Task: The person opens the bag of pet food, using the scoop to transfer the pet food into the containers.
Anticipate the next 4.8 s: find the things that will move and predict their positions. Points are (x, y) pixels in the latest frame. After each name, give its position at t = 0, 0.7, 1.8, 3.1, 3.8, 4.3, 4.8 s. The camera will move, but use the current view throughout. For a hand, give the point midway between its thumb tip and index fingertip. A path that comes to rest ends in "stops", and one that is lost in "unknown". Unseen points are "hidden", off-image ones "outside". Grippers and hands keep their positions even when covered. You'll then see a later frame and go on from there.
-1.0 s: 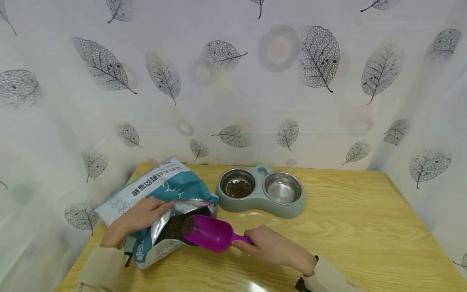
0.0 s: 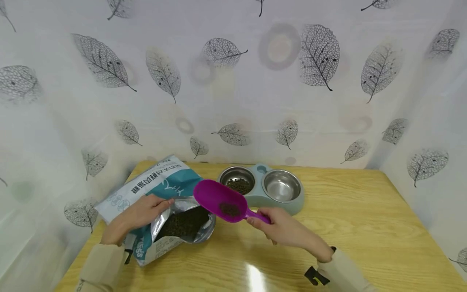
purple plastic scoop: (228, 204) (252, 179) (247, 172) (214, 230) (210, 231) (211, 232) (207, 230)
right hand: (252, 227) (272, 200) (266, 194) (233, 230) (234, 240) (237, 245) (237, 244)

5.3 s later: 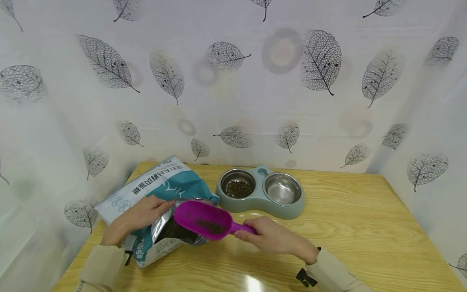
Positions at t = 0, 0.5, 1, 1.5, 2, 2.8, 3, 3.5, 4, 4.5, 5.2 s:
purple plastic scoop: (211, 223) (229, 204) (249, 188) (251, 179) (250, 174) (239, 197) (234, 218) (220, 228) (215, 232) (208, 231) (207, 232)
left hand: (166, 209) (165, 209) (165, 209) (173, 211) (177, 202) stops
right hand: (241, 239) (255, 223) (273, 207) (270, 194) (266, 190) (265, 214) (265, 232) (248, 240) (239, 235) (229, 234) (234, 245)

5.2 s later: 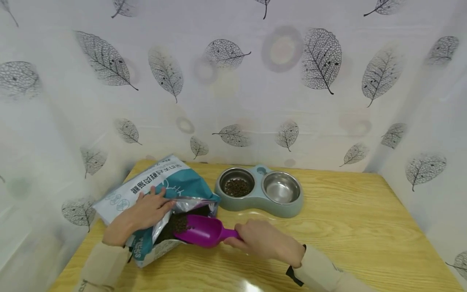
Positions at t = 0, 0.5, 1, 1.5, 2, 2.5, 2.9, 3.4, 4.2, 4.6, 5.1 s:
purple plastic scoop: (206, 231) (209, 231) (215, 224) (233, 205) (256, 183) (253, 177) (254, 174) (251, 173) (226, 231) (217, 230) (208, 228)
right hand: (233, 244) (238, 245) (246, 241) (260, 226) (276, 204) (269, 194) (269, 190) (267, 190) (255, 247) (241, 244) (229, 234)

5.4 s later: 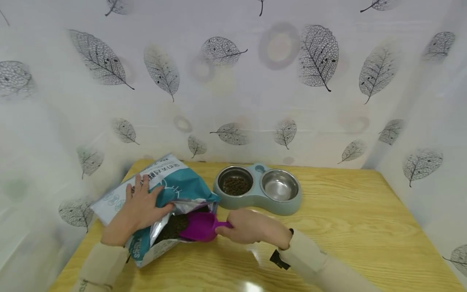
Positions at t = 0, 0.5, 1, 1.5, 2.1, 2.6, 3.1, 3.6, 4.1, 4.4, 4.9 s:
purple plastic scoop: (204, 227) (212, 230) (214, 230) (216, 231) (219, 221) (227, 205) (243, 189) (257, 180) (253, 177) (252, 176) (248, 178)
right hand: (226, 234) (236, 242) (241, 243) (248, 246) (249, 238) (255, 228) (266, 214) (280, 202) (270, 194) (269, 193) (264, 194)

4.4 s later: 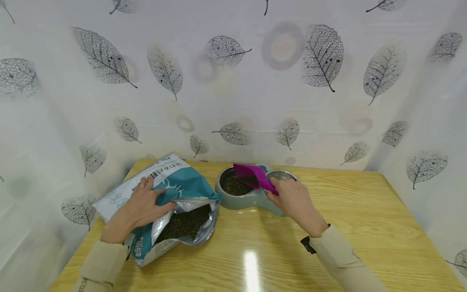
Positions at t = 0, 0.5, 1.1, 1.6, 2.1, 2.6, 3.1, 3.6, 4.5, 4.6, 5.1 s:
purple plastic scoop: (255, 176) (250, 178) (258, 176) (247, 191) (227, 226) (218, 228) (209, 226) (212, 229) (210, 227) (210, 224) (217, 215)
right hand: (272, 193) (267, 194) (278, 197) (272, 211) (257, 237) (239, 232) (230, 228) (242, 239) (243, 238) (244, 237) (252, 229)

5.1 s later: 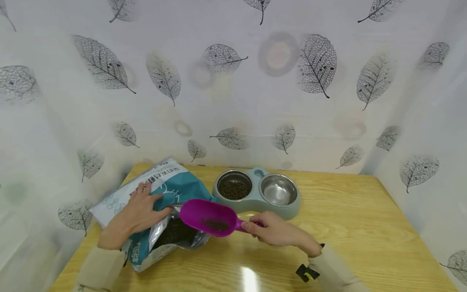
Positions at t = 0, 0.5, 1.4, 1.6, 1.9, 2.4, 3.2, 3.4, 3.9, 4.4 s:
purple plastic scoop: (215, 219) (241, 193) (250, 182) (248, 181) (250, 178) (245, 175) (235, 190) (232, 208) (221, 226) (214, 223)
right hand: (249, 233) (270, 208) (268, 196) (265, 195) (266, 194) (263, 191) (265, 209) (265, 223) (253, 238) (238, 243)

